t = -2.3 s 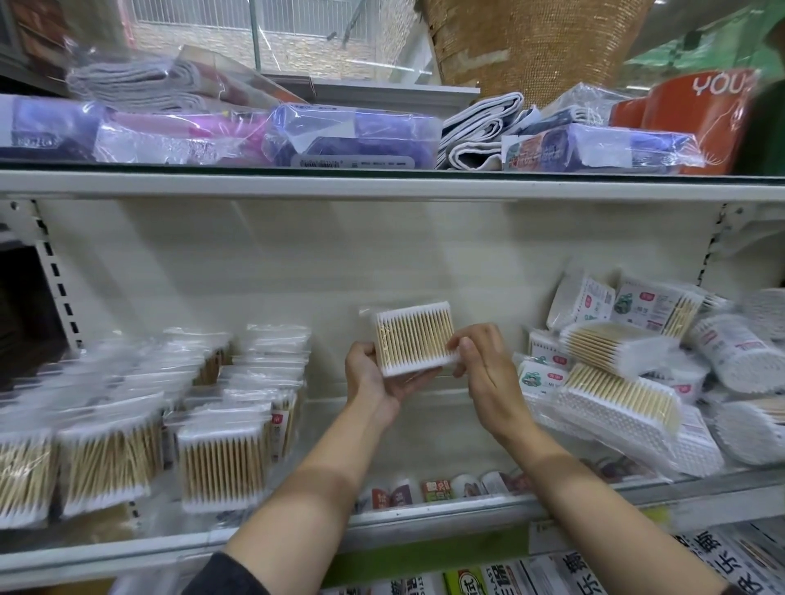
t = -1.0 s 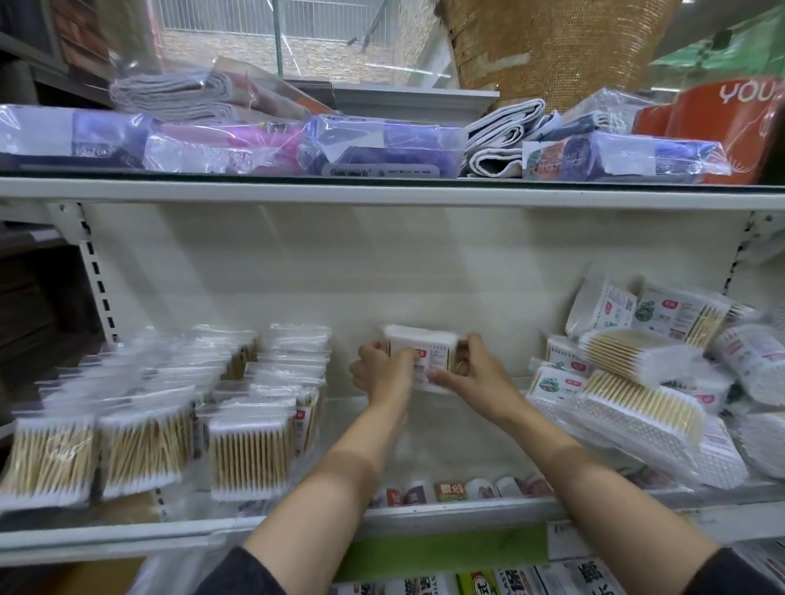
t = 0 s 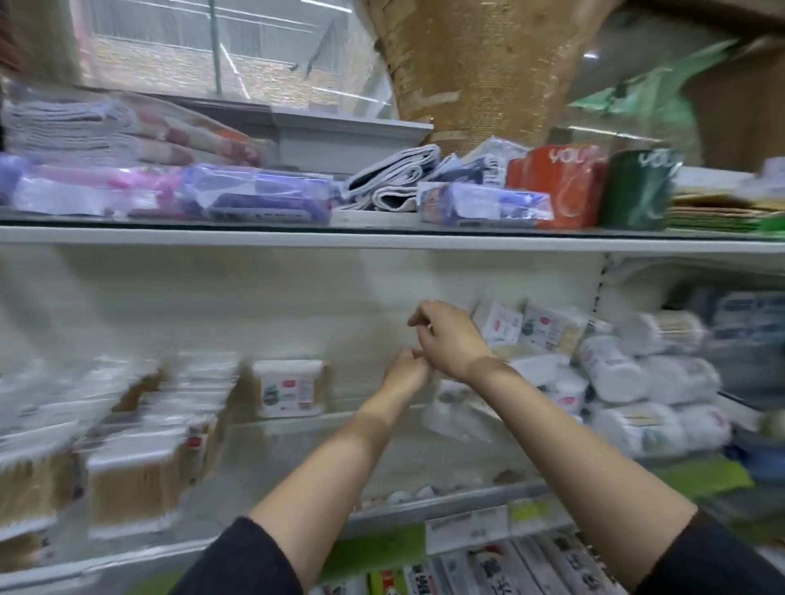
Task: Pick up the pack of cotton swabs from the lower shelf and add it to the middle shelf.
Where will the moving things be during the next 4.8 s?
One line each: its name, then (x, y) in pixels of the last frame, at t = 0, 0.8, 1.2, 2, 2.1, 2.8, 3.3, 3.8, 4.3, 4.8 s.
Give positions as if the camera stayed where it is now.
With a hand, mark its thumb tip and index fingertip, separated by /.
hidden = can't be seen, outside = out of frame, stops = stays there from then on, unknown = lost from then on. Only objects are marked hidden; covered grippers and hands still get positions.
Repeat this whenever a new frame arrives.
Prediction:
flat pack of cotton swabs: (527, 366) (396, 347) (348, 365) (362, 362) (363, 363) (352, 340) (359, 333) (364, 342) (363, 336) (349, 333)
left hand: (440, 356)/(437, 368) (379, 334)/(389, 338) (327, 350)/(335, 358) (317, 365)/(338, 377) (322, 358)/(340, 372) (330, 347)/(333, 346) (330, 347)/(345, 345) (331, 347)/(348, 347) (321, 351)/(314, 352) (353, 358)/(339, 332)
right hand: (424, 327)/(410, 321) (417, 318)/(417, 324) (370, 330)/(365, 336) (388, 316)/(391, 338) (389, 318)/(397, 338) (378, 329)/(364, 346) (389, 328)/(366, 335) (396, 321)/(366, 336) (384, 332)/(374, 337) (371, 338)/(365, 337)

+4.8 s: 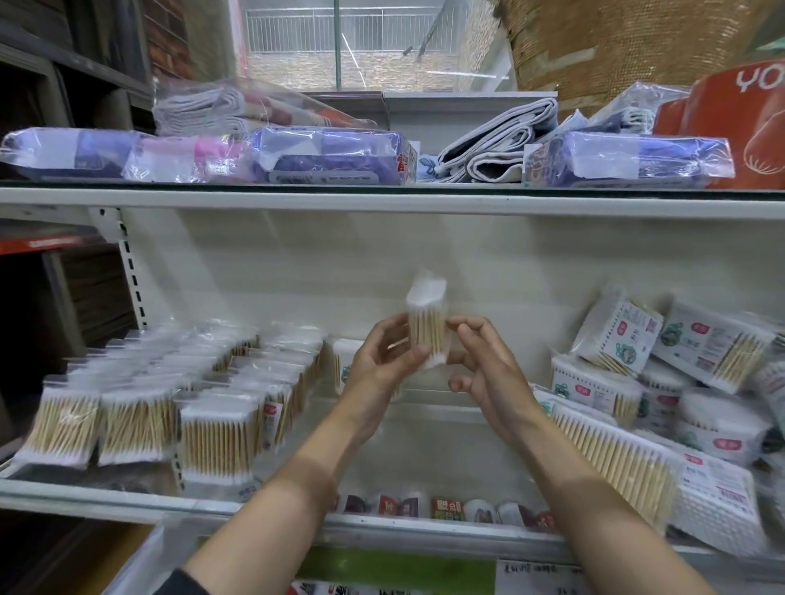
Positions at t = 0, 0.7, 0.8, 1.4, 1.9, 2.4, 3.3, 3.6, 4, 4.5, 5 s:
flat pack of cotton swabs: (428, 319) (418, 329) (419, 329) (421, 332) (415, 346) (359, 381) stops
flat pack of cotton swabs: (618, 461) (618, 461) (618, 461) (618, 461) (618, 461) (618, 461) (616, 468) (529, 405) (470, 348) (483, 343) (477, 333)
left hand: (427, 348)/(418, 317) (376, 316)/(415, 326) (377, 319)/(416, 329) (416, 345)/(414, 328) (375, 314)/(390, 338) (337, 350)/(359, 349) (612, 441)/(557, 433) (511, 388)/(488, 367) (439, 331)/(425, 334) (427, 347)/(458, 316) (456, 357)/(451, 340)
right hand: (451, 327)/(445, 325) (463, 323)/(460, 333) (460, 327)/(462, 335) (426, 349)/(443, 319) (418, 359)/(423, 337) (372, 401)/(387, 367) (532, 353)/(526, 352) (521, 326)/(516, 345) (487, 320)/(478, 341) (499, 322)/(490, 327) (526, 317)/(484, 330)

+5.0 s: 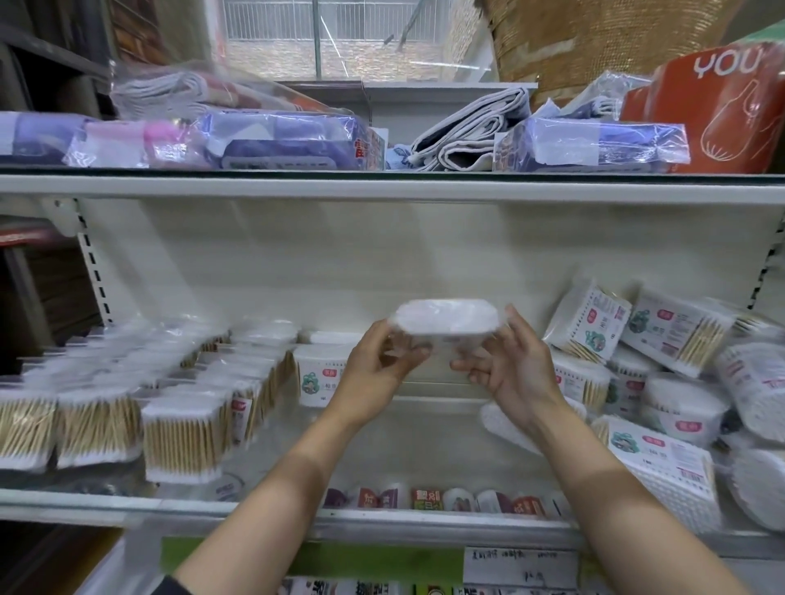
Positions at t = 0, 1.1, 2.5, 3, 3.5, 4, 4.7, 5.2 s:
flat pack of cotton swabs: (446, 324) (439, 327) (409, 325) (435, 356) (439, 336) (364, 359) (335, 396) (325, 392)
left hand: (428, 349)/(423, 331) (411, 333)/(397, 322) (394, 318)/(427, 327) (429, 341)/(437, 351) (393, 310)/(434, 330) (358, 347)/(344, 309) (389, 356)/(375, 334) (530, 402)/(498, 429)
right hand: (498, 307)/(457, 321) (472, 319)/(449, 333) (458, 340)/(423, 325) (461, 333)/(432, 337) (461, 328)/(439, 339) (387, 358)/(389, 345) (397, 391)/(403, 367) (540, 387)/(516, 373)

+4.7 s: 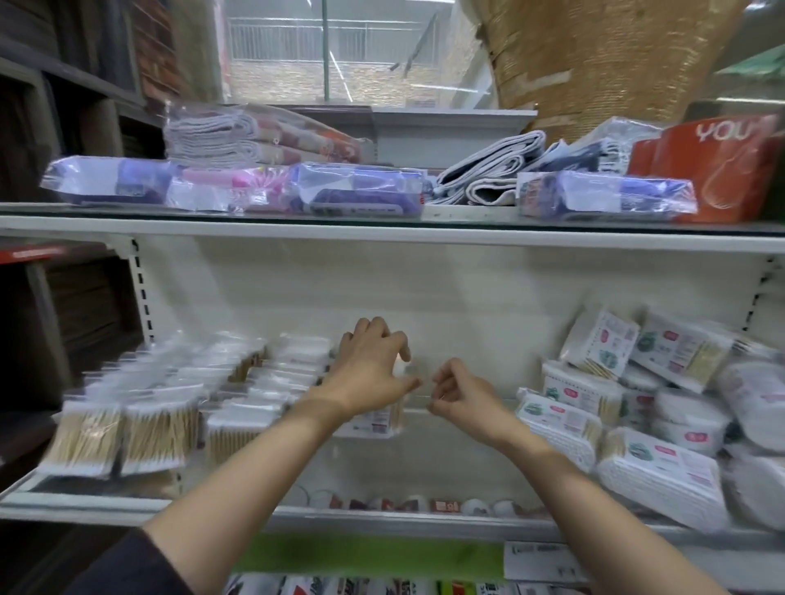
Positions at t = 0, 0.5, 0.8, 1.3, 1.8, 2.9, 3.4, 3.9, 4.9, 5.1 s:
flat pack of cotton swabs: (558, 427) (565, 423) (531, 381) (500, 342) (504, 351) (504, 358) (511, 353) (492, 347) (487, 354) (501, 341)
left hand: (424, 371)/(409, 351) (551, 415)/(522, 439) (508, 380)/(493, 375) (481, 363)/(471, 345) (456, 329)/(469, 335) (459, 328)/(479, 338) (471, 328)/(481, 337) (455, 344)/(477, 345) (480, 362)/(485, 354) (451, 337)/(479, 340)
right hand: (428, 403)/(434, 382) (560, 401)/(537, 387) (522, 363)/(528, 339) (501, 340)/(537, 308) (523, 336)/(504, 354) (519, 334)/(489, 358) (526, 331)/(493, 346) (521, 344)/(489, 341) (499, 357)/(489, 361) (515, 348)/(511, 341)

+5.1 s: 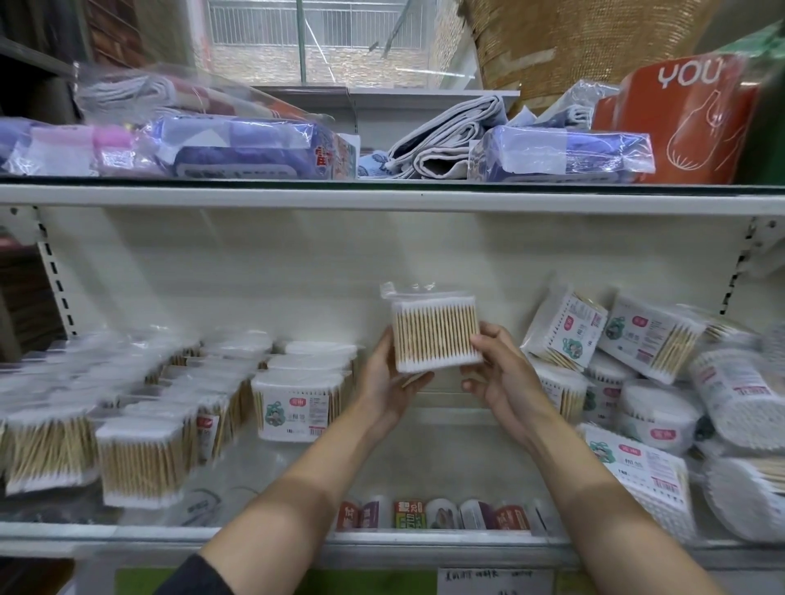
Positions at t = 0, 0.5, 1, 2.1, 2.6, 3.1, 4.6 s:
flat pack of cotton swabs: (434, 331) (439, 332) (435, 353) (262, 429) (279, 430) stops
flat pack of cotton swabs: (567, 328) (567, 328) (567, 328) (567, 328) (567, 328) (567, 328) (436, 334)
left hand: (400, 327)/(429, 330) (400, 328)/(428, 322) (405, 350)/(417, 301) (238, 382)/(271, 371) (216, 352)/(255, 357) (291, 343)/(309, 346) (412, 310)/(432, 317)
right hand: (468, 338)/(463, 330) (475, 332)/(468, 312) (424, 359)/(409, 354) (260, 421)/(280, 398) (270, 425)/(301, 396) (297, 416)/(337, 400) (473, 320)/(468, 330)

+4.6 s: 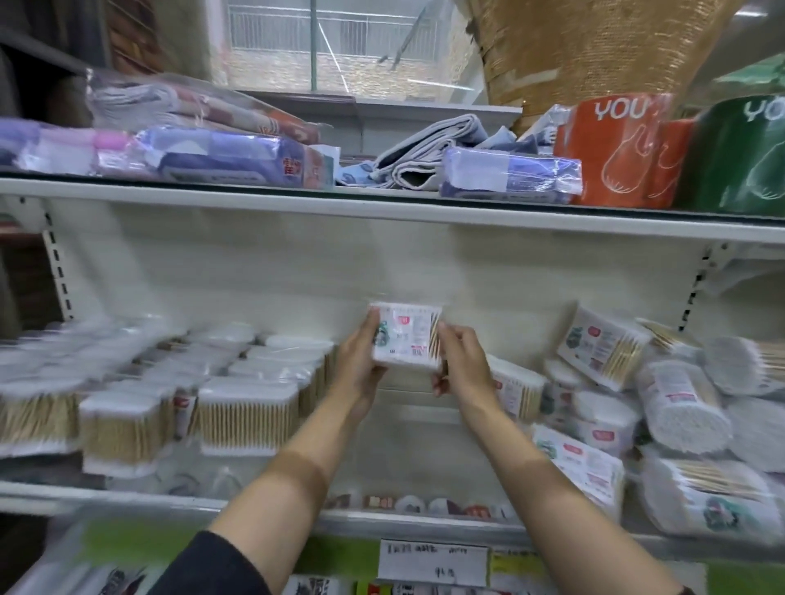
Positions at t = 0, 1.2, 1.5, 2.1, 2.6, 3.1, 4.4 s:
flat pack of cotton swabs: (407, 335) (431, 346) (426, 348) (417, 349) (418, 340) (422, 344) (412, 349)
left hand: (383, 310)/(402, 318) (393, 333)/(409, 339) (410, 337)/(407, 341) (404, 329)/(416, 336) (398, 331)/(399, 335) (405, 332)/(399, 333) (384, 319)/(422, 346)
right hand: (439, 322)/(436, 332) (472, 328)/(445, 350) (465, 329)/(440, 352) (448, 334)/(439, 342) (448, 347)/(434, 343) (447, 344)/(430, 344) (449, 335)/(451, 344)

